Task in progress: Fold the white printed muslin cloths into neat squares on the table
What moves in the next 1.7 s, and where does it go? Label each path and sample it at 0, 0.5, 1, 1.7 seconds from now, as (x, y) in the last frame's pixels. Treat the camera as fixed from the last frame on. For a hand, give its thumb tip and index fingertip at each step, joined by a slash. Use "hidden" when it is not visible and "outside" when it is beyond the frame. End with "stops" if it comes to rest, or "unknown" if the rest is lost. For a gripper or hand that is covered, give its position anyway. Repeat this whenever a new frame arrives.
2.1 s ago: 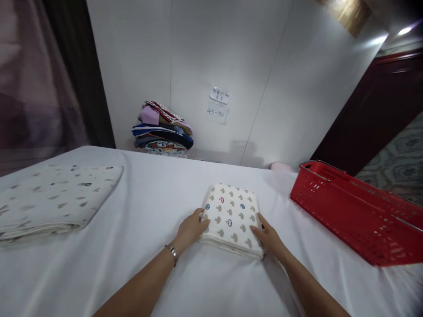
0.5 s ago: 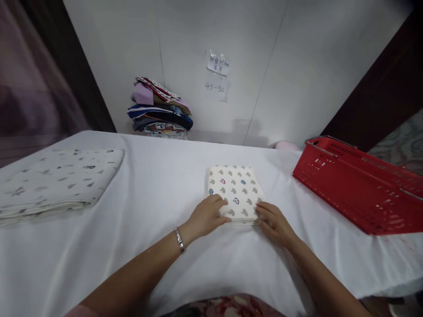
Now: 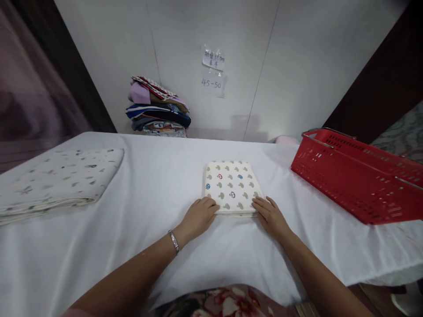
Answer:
left hand: (216, 215)/(222, 212) (207, 192)/(203, 186) (213, 185)/(204, 181) unknown
right hand: (258, 212)/(250, 205) (257, 190)/(258, 182) (246, 181)/(252, 178) (246, 181)/(246, 167)

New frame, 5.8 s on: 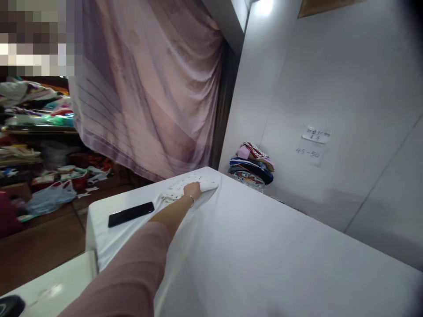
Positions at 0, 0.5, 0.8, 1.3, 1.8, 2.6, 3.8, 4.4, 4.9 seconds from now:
white muslin cloth with small plant print: (185, 188) (294, 282) (332, 296) stops
left hand: (205, 189)/(200, 188) outside outside outside outside outside outside (317, 314)/outside (281, 266)/(271, 267)

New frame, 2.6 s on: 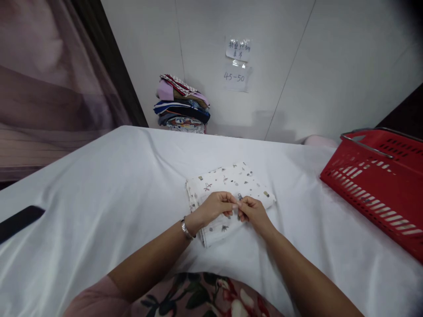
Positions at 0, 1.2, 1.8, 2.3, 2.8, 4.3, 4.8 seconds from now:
white muslin cloth with small plant print: (227, 189) (227, 189) (227, 189) (227, 189) (226, 201) (214, 203) (215, 201)
left hand: (239, 207)/(237, 207) (237, 206)/(235, 210) (234, 200)/(234, 209) (212, 186)/(206, 190) (200, 188)/(189, 176) (193, 175)/(188, 172) (188, 167)/(191, 164)
right hand: (237, 202)/(241, 209) (263, 197)/(241, 226) (263, 198)/(239, 230) (259, 193)/(240, 210) (260, 191)/(262, 184) (249, 200)/(254, 186) (251, 197)/(257, 184)

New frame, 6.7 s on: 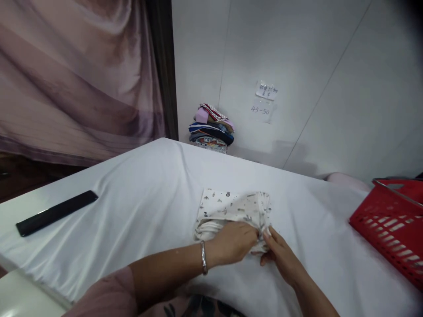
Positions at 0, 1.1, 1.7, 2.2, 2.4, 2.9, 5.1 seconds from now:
white muslin cloth with small plant print: (235, 215) (239, 219) (233, 221) (234, 216) (234, 216) (234, 215) (273, 254)
left hand: (254, 242)/(254, 243) (236, 221)/(236, 217) (212, 195)/(212, 200) (246, 264)/(249, 229) (248, 265)/(249, 226) (243, 232)/(242, 239) (216, 212)/(214, 211)
right hand: (261, 232)/(254, 229) (258, 236)/(252, 229) (260, 239)/(253, 230) (265, 239)/(259, 235) (262, 242)/(260, 238) (260, 245)/(254, 224) (366, 277)/(354, 244)

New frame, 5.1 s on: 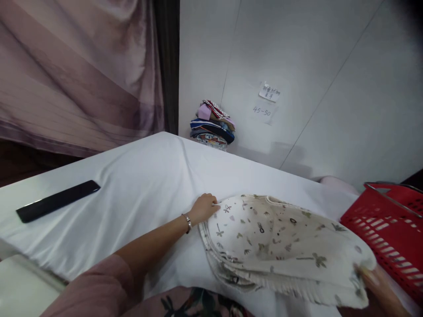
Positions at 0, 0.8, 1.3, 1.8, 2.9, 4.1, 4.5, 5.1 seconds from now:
white muslin cloth with small plant print: (274, 245) (267, 239) (250, 226) (286, 245) (236, 201) (236, 202) (242, 201) (239, 195)
left hand: (219, 206)/(217, 206) (221, 204)/(216, 202) (307, 285)/(308, 258) (239, 216)/(237, 202) (199, 189)/(191, 181) (194, 173)/(196, 173) (212, 145)/(213, 142) (225, 186)/(224, 188)
right hand: (360, 263)/(349, 236) (336, 250)/(325, 226) (296, 243)/(287, 227) (362, 267)/(358, 264) (293, 229)/(296, 219) (276, 244)/(271, 237) (289, 210)/(297, 211) (284, 205)/(283, 209)

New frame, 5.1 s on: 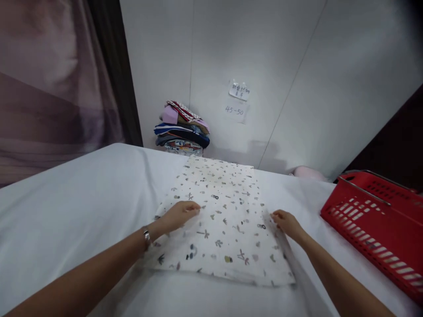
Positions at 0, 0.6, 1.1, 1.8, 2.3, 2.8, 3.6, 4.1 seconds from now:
white muslin cloth with small plant print: (219, 217) (216, 214) (216, 212) (215, 219) (207, 220) (184, 223) (185, 232) (179, 212)
left hand: (200, 210)/(201, 212) (236, 257)/(236, 259) (227, 232)/(224, 221) (217, 245)/(216, 245) (137, 202)/(136, 203) (35, 236)/(21, 233) (140, 196)/(148, 195) unknown
right hand: (270, 214)/(271, 219) (275, 239)/(274, 239) (222, 224)/(219, 214) (215, 238)/(210, 240) (261, 225)/(262, 223) (253, 232)/(252, 224) (189, 272)/(205, 224) (141, 264)/(174, 214)

